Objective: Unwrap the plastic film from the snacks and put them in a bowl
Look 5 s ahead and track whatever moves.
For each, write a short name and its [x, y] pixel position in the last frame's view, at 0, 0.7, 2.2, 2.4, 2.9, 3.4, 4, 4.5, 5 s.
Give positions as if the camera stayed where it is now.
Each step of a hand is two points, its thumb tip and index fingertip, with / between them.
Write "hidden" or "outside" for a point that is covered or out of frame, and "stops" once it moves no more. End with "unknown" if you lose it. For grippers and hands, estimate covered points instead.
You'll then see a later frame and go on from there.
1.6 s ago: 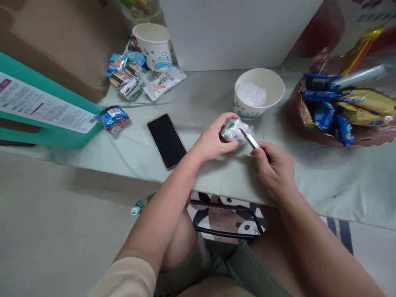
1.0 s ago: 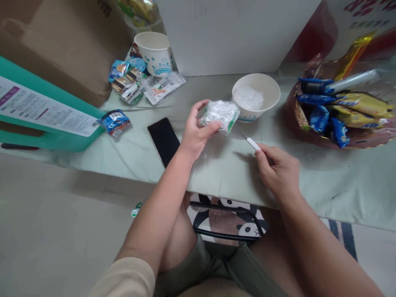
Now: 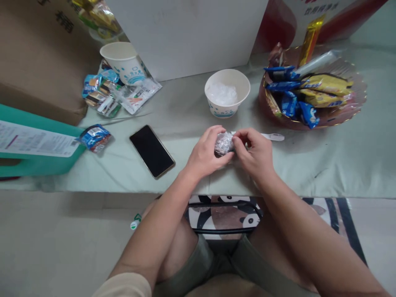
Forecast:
clear plastic film: [224, 143] [214, 138] [220, 134] [230, 143] [228, 170] [214, 163] [207, 166] [213, 165] [209, 158]
green-edged snack packet: [223, 144] [228, 144] [230, 138] [228, 149] [220, 160] [216, 150] [201, 146] stops
left hand: [230, 153]/[227, 133] [203, 127]/[204, 135] [190, 132]/[192, 134] [195, 148]/[195, 154] [201, 165]/[199, 172] [186, 142]/[190, 144] [174, 117]/[178, 132] [181, 129]/[183, 132] [169, 118]/[173, 127]
right hand: [235, 139]/[233, 141] [240, 143]/[230, 138] [259, 141]/[257, 141] [264, 148]/[263, 148] [249, 156]/[244, 158] [226, 172]/[227, 177] [230, 161]/[233, 136] [240, 125]/[238, 129] [246, 117]/[244, 114]

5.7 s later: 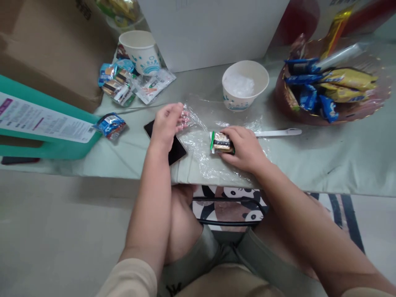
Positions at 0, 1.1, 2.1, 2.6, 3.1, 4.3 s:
clear plastic film: [213, 144] [215, 143] [234, 137] [229, 136] [231, 136] [235, 148]
green-edged snack packet: [222, 143] [253, 119] [381, 96] [395, 72] hidden [374, 50]
white and blue biscuit packet: hidden [242, 119] [361, 112] [368, 106] stops
left hand: [185, 102]/[184, 113] [205, 124]/[214, 127] [212, 105]/[203, 122] [206, 107]/[199, 121] [207, 108]/[205, 117] [198, 116]/[194, 127]
right hand: [223, 153]/[218, 135] [236, 130]/[248, 116] [349, 114]/[379, 77] [380, 82]/[384, 78] unknown

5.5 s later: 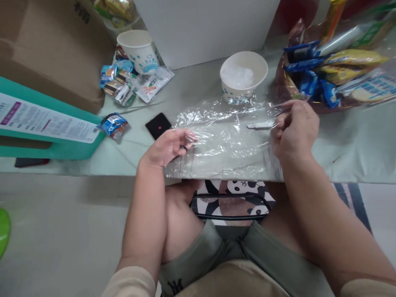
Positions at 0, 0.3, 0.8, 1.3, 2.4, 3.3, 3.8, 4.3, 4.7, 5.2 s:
clear plastic film: [226, 140] [224, 141] [227, 140] [230, 144] [235, 121] [238, 124] [231, 122] [233, 123] [228, 123] [218, 128]
left hand: [185, 133]/[193, 139] [179, 122]/[183, 139] [179, 136]/[180, 139] [167, 126]/[172, 125] [192, 114]/[185, 98] [202, 131]/[200, 104] [196, 133]/[198, 106] [196, 130]/[198, 109] [198, 128]/[202, 112] [188, 101]/[195, 112]
right hand: [291, 100]/[287, 106] [286, 109]/[283, 101] [286, 125]/[286, 118] [282, 145]/[290, 123] [273, 126]/[294, 96] [268, 128]/[290, 102] [269, 120]/[273, 126] unknown

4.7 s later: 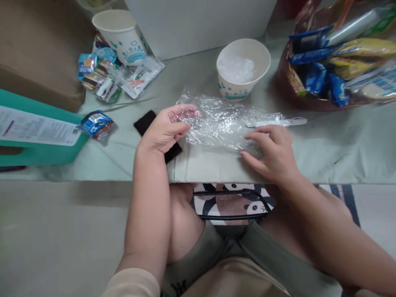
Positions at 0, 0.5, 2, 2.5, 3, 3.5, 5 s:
clear plastic film: [226, 124] [215, 129] [225, 151] [229, 135] [241, 126] [236, 132] [260, 136]
left hand: [193, 129]/[197, 110] [180, 98]/[189, 111] [208, 140]/[208, 122] [203, 106]/[205, 103] [232, 131]/[234, 124] [220, 138]/[231, 134] [232, 143]/[221, 127]
right hand: [243, 148]/[245, 141] [247, 154]/[247, 157] [237, 161]/[228, 145] [248, 141]/[241, 144] [257, 126]/[252, 120] [253, 130]/[248, 129] [273, 114]/[272, 122]

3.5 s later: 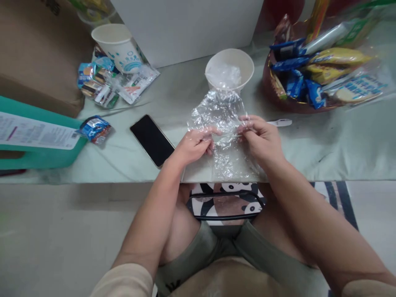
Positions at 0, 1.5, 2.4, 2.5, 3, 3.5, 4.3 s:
clear plastic film: [226, 134] [246, 137] [246, 129] [243, 129] [248, 145] [242, 143] [232, 149]
left hand: [211, 139]/[222, 136] [221, 145]/[211, 130] [209, 130]/[200, 141] [202, 124]/[198, 134] [234, 139]/[229, 109] [229, 126]/[228, 119] [208, 132]/[217, 134]
right hand: [242, 132]/[237, 131] [256, 117]/[258, 124] [267, 114]/[274, 117] [267, 116]/[275, 117] [256, 116]/[262, 119] [246, 123]/[253, 121] [250, 120]/[245, 118]

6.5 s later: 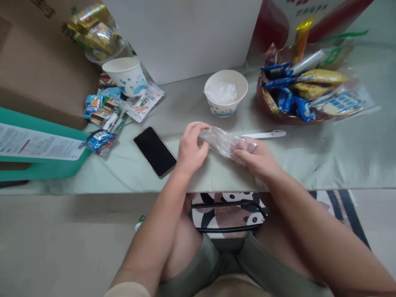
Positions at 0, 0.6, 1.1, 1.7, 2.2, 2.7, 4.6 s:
clear plastic film: [226, 144] [206, 132] [222, 75] [226, 95] [232, 89] [260, 81] outside
white paper bowl of crumpled film: [226, 92] [226, 92] [226, 92] [226, 92] [230, 85] [258, 81] outside
left hand: [207, 144]/[212, 135] [204, 133]/[203, 130] [211, 93]/[214, 88] [236, 91]/[229, 101] [239, 102]/[231, 83] [265, 99]/[258, 85] [385, 13]/[359, 47]
right hand: [232, 151]/[241, 152] [230, 142]/[230, 138] [245, 131]/[242, 130] [243, 130]/[239, 131] [265, 124]/[264, 113] [300, 110]/[311, 91] [354, 121]/[343, 126]

